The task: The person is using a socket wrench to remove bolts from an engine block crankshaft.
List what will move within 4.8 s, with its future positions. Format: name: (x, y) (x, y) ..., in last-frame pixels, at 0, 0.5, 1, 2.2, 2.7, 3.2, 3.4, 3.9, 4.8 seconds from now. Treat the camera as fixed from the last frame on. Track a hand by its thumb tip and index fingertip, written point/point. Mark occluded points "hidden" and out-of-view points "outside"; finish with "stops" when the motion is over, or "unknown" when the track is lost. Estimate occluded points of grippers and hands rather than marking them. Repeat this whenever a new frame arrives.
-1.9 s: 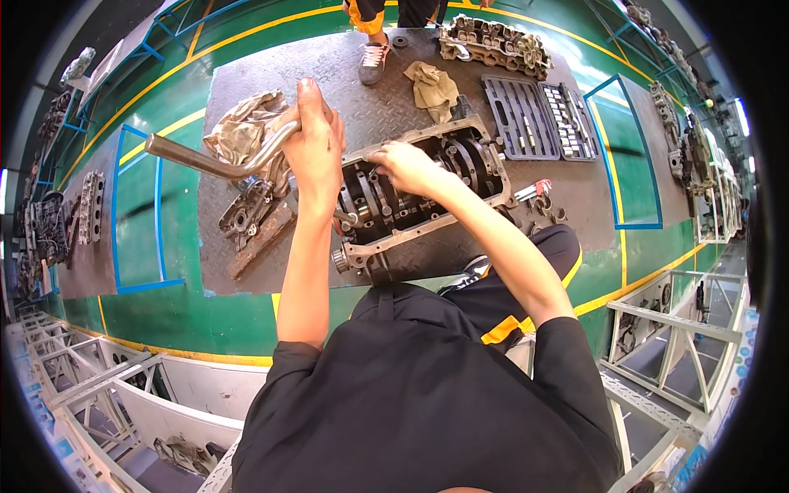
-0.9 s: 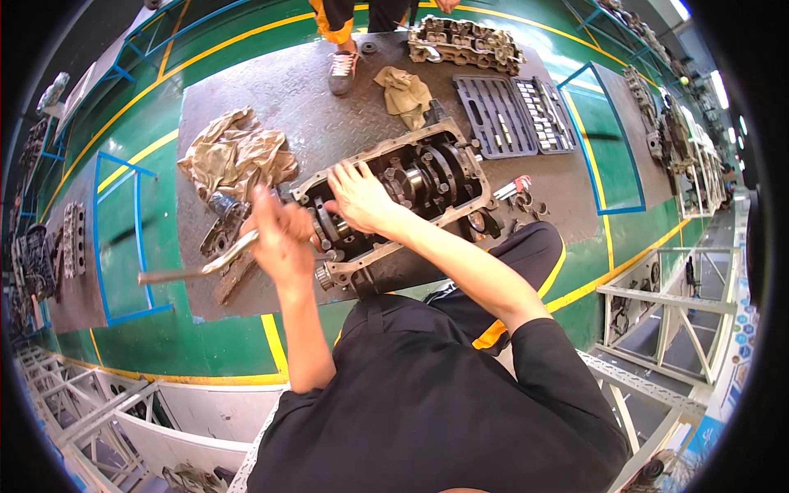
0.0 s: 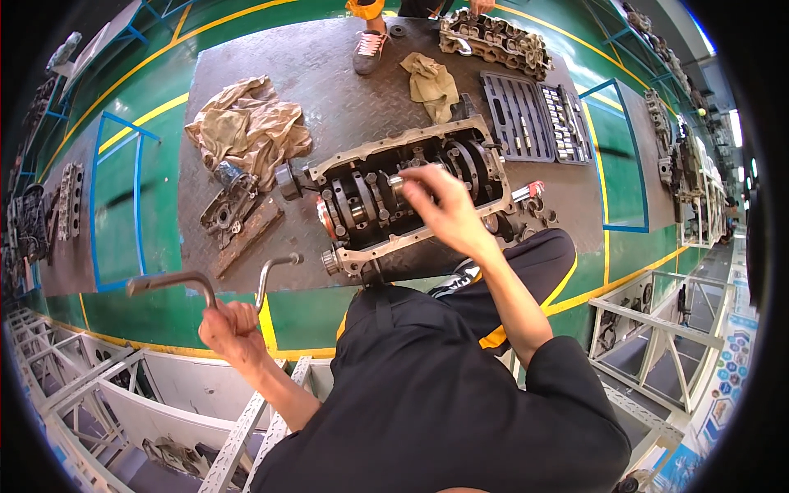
metal crank-handle socket wrench: (219, 308) (334, 291) (350, 237) (364, 183) (351, 180) (356, 166) (357, 162) (370, 165) (397, 170)
left hand: (210, 310)/(230, 329) (314, 301)/(305, 293) (344, 233)/(336, 257) (400, 130)/(396, 154) (364, 175)/(344, 152) (371, 186)/(348, 159) (368, 178)/(337, 148) (400, 184)/(388, 181) (383, 147)/(371, 168)
right hand: (411, 191)/(410, 176) (433, 216)/(447, 186) (449, 217)/(451, 192) (436, 154)/(428, 170) (430, 137)/(407, 117) (368, 129)/(353, 113) (369, 180)/(389, 143) (351, 163)/(362, 116) (438, 158)/(421, 140)

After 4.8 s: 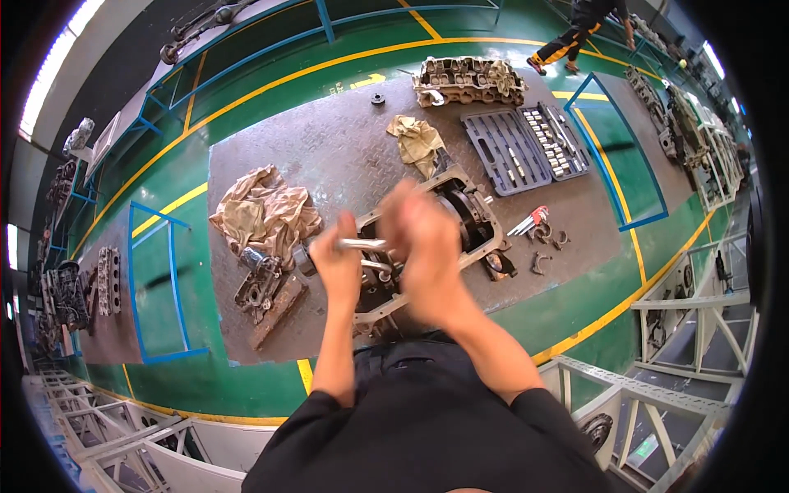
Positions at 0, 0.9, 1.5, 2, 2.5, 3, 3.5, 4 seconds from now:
metal crank-handle socket wrench: (360, 244) (331, 250) (341, 276) (357, 280) (371, 283) (378, 257) (240, 243) (243, 282)
left hand: (358, 223)/(353, 242) (357, 227)/(354, 230) (375, 241)/(369, 259) (352, 264)/(361, 254) (387, 265)/(379, 251) (411, 276)/(407, 253) (257, 240)/(263, 254) (237, 291)/(256, 314)
right hand: (357, 237)/(353, 222) (295, 281)/(300, 263) (272, 305)/(266, 280) (294, 277)/(308, 202) (319, 229)/(321, 238) (342, 191)/(346, 195) (386, 263)/(386, 248) (372, 279)/(373, 258)

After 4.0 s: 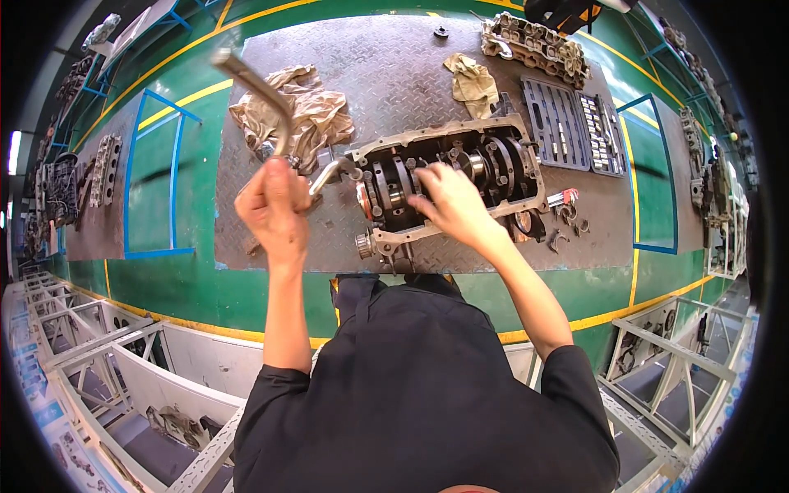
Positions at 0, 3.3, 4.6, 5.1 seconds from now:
metal crank-handle socket wrench: (282, 154) (328, 135) (357, 118) (332, 99)
left hand: (273, 163)/(286, 197) (362, 157)/(358, 173) (374, 143)/(375, 160) (349, 121)/(345, 147)
right hand: (417, 195)/(424, 173) (332, 23)/(328, 51) outside/(405, 38) outside

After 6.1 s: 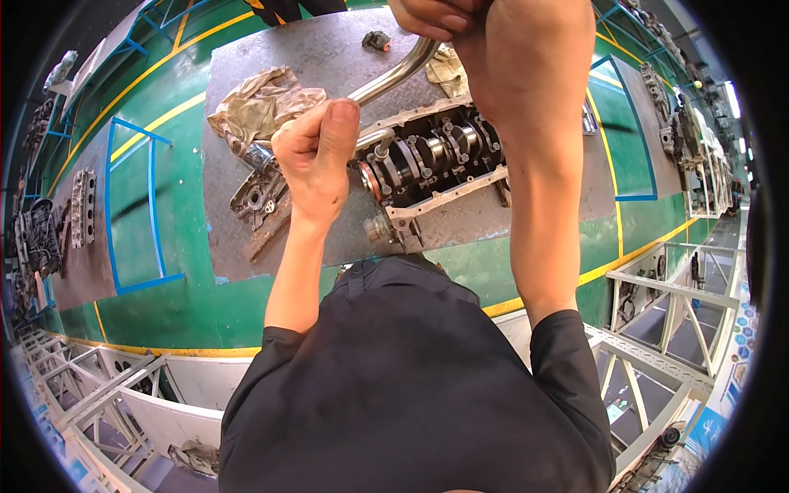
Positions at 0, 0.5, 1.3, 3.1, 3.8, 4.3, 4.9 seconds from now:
metal crank-handle socket wrench: (375, 90) (375, 77) (372, 189) (366, 177) (377, 135) (400, 201) hidden
left hand: (340, 105)/(345, 146) (341, 85)/(348, 127) (383, 200)/(367, 219) (315, 149)/(304, 136) (372, 107)/(375, 101) (464, 198)/(461, 188) (388, 145)/(392, 151)

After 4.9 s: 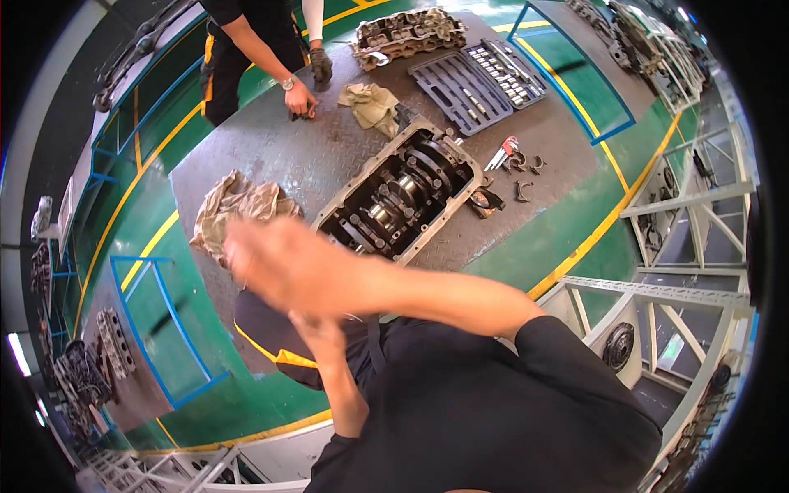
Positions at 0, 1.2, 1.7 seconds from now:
metal crank-handle socket wrench: hidden (284, 288) (305, 303)
left hand: (308, 269)/(316, 268) (291, 270)/(297, 276) (339, 264)/(342, 266)
right hand: (242, 267)/(247, 253) (232, 237)/(232, 225) (232, 343)/(222, 332)

